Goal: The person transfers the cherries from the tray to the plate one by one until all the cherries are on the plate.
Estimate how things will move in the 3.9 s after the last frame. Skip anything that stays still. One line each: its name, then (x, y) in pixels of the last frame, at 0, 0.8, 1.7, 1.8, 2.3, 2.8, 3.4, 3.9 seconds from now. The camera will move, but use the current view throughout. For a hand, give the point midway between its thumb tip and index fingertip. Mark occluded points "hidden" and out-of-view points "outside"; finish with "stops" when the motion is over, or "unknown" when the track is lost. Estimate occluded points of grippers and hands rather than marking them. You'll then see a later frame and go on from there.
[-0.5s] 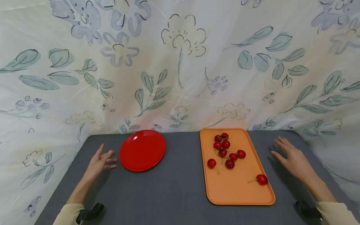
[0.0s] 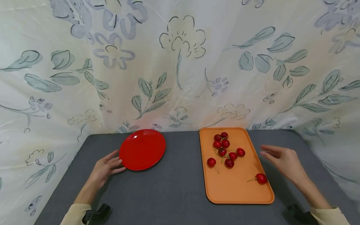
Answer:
red cherry with stem: (211, 162) (211, 162) (211, 162) (211, 162) (208, 163) (208, 163) (197, 149) (177, 136)
right hand: (263, 151) (232, 167) (219, 170) (219, 170) (217, 169) (214, 170) (205, 155) (184, 143)

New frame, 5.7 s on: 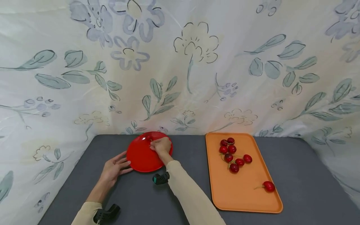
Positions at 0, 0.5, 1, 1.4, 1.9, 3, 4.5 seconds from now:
red cherry with stem: (269, 186) (269, 186) (269, 186) (269, 186) (269, 186) (269, 186) (259, 172)
right hand: (153, 142) (153, 144) (151, 141) (155, 137) (169, 166) (252, 194) (262, 184)

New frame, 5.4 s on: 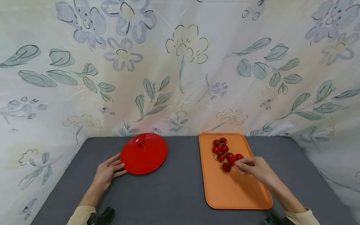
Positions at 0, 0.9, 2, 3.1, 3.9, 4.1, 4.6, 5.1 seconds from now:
red cherry with stem: (230, 157) (202, 139) (168, 125) (148, 138) (151, 139) stops
right hand: (237, 165) (205, 147) (170, 133) (149, 144) (154, 145) (154, 143) (161, 131) (194, 129)

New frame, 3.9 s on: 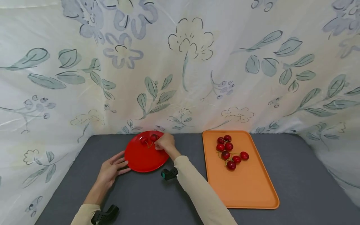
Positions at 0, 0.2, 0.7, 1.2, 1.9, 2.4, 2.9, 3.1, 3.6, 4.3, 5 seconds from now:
red cherry with stem: (244, 156) (244, 156) (244, 156) (244, 156) (244, 156) (246, 158) (245, 151) (242, 148) (225, 139) (202, 129) (185, 127)
right hand: (157, 144) (157, 141) (163, 130) (198, 129) (232, 150) (235, 155) (239, 145) (239, 140) (229, 132) (206, 132) (186, 136)

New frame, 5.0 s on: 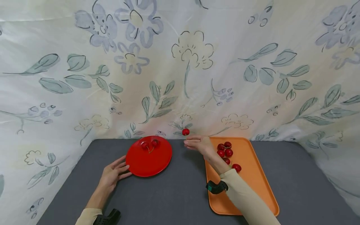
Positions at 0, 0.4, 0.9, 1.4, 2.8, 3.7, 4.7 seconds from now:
red cherry with stem: (186, 132) (172, 136) (162, 140) (156, 142) stops
right hand: (187, 141) (175, 146) (166, 148) (161, 149) (160, 145) (192, 135) (231, 156)

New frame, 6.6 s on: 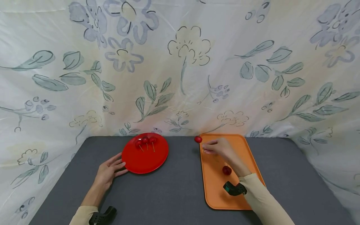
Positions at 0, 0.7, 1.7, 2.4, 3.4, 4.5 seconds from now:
red cherry with stem: (198, 139) (167, 138) (158, 140) stops
right hand: (204, 146) (171, 146) (160, 145) (158, 146) (191, 146) (227, 165)

